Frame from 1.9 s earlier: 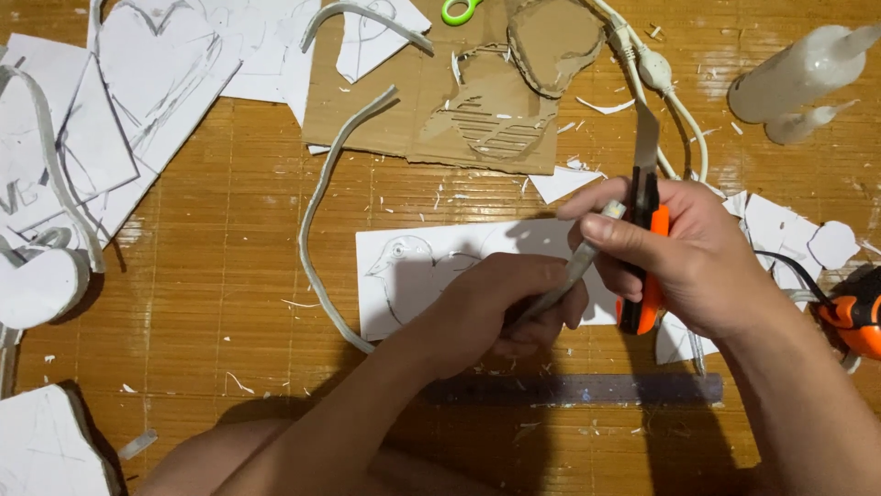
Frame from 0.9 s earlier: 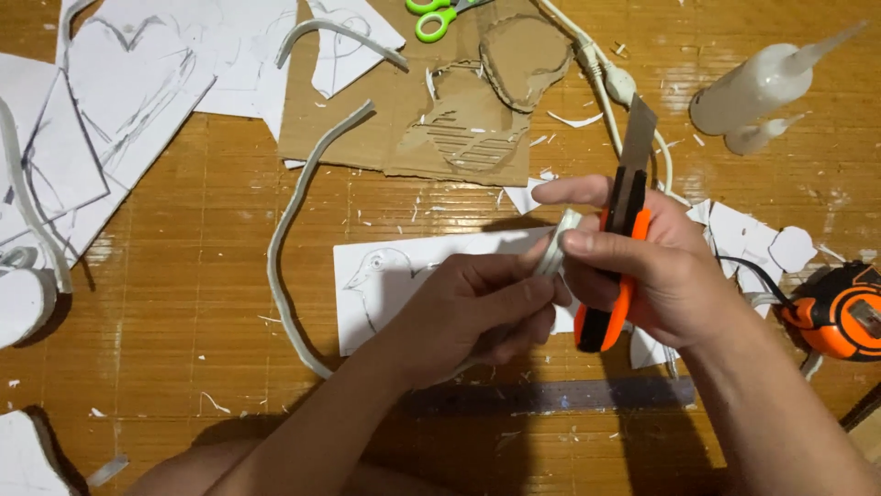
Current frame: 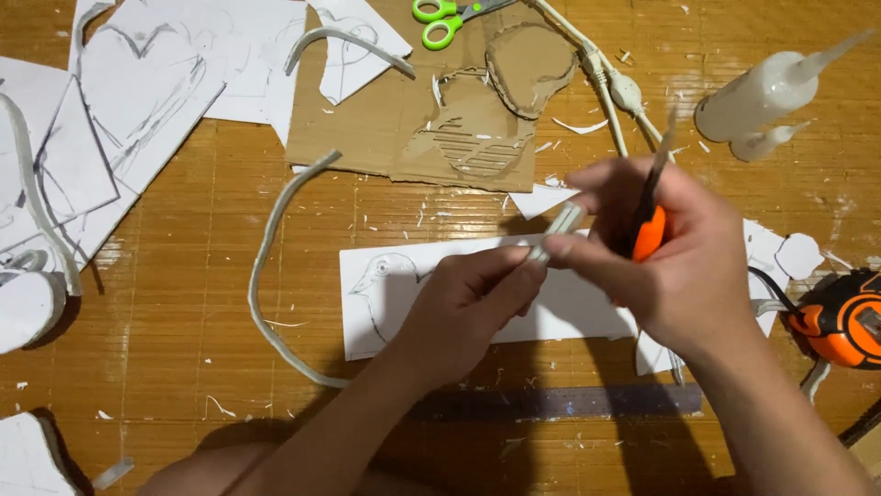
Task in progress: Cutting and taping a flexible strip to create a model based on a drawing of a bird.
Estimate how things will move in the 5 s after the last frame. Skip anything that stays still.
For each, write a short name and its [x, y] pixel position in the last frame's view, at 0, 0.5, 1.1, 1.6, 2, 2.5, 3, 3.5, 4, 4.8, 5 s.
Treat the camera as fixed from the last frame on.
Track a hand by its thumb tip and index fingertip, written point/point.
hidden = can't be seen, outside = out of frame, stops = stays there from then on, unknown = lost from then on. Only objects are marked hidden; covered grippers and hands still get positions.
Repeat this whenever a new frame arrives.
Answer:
orange and black utility knife: [648, 220] [644, 223] [629, 237] [611, 250] [598, 263] [615, 253] [636, 237] [625, 246] [633, 263] [606, 337] [570, 351]
long white flexible strip: [279, 347] [276, 345] [287, 353] [285, 351] [290, 353] [277, 366] [276, 377] [290, 382] [304, 338] [394, 207] [375, 231]
left hand: [533, 274]/[543, 299] [536, 273]/[564, 269] [543, 291]/[554, 315] [559, 316]/[564, 222] [562, 332]/[563, 238] [569, 329]/[566, 258] [545, 310]/[549, 260] [502, 251]/[540, 262] [544, 320]/[546, 326] [385, 208]/[334, 107] [358, 213]/[291, 153]
right hand: [557, 243]/[576, 196] [576, 220]/[566, 207] [582, 237]/[565, 219] [563, 237]/[551, 242] [566, 260]/[558, 257] [572, 264]/[583, 273] [618, 175]/[572, 217] [551, 278]/[539, 238] [575, 281]/[588, 298] [571, 395]/[576, 389] [533, 421]/[555, 397]

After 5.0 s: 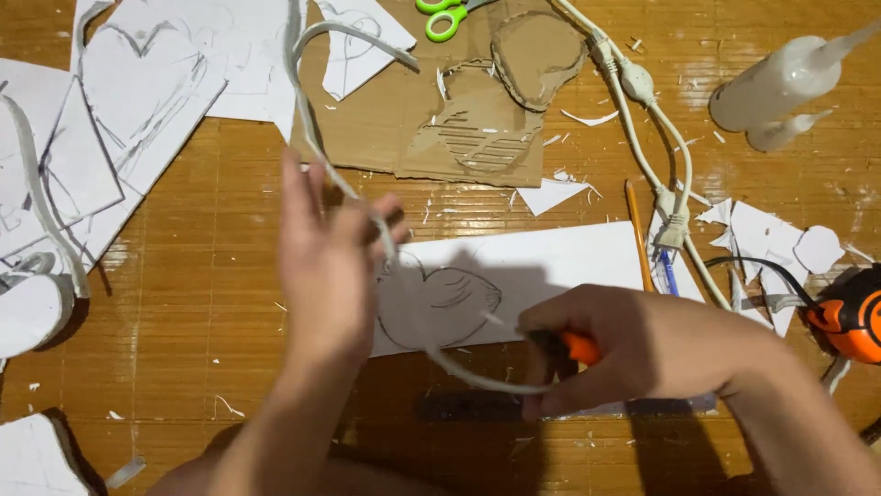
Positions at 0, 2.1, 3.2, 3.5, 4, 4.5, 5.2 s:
orange and black utility knife: [578, 347] [495, 323] [703, 194] [572, 267] [543, 274] [564, 316] [573, 329]
long white flexible strip: [379, 227] [350, 114] [582, 62] [563, 98] [550, 96] [558, 110] [552, 106]
white sheet with bird drawing: [501, 287] [501, 287] [501, 287] [501, 287] [491, 269] [481, 271] [481, 271]
left hand: [361, 209]/[293, 148] [229, 207]/[260, 230] [447, 234]/[467, 287] [452, 240]/[457, 264] [459, 228]/[493, 273] [473, 247]/[534, 214] [481, 263]/[531, 225]
right hand: [541, 418]/[563, 394] [452, 341]/[444, 288] [680, 234]/[688, 211] [578, 315]/[556, 236] [513, 310]/[513, 231] [561, 320]/[559, 358] [540, 355]/[540, 375]

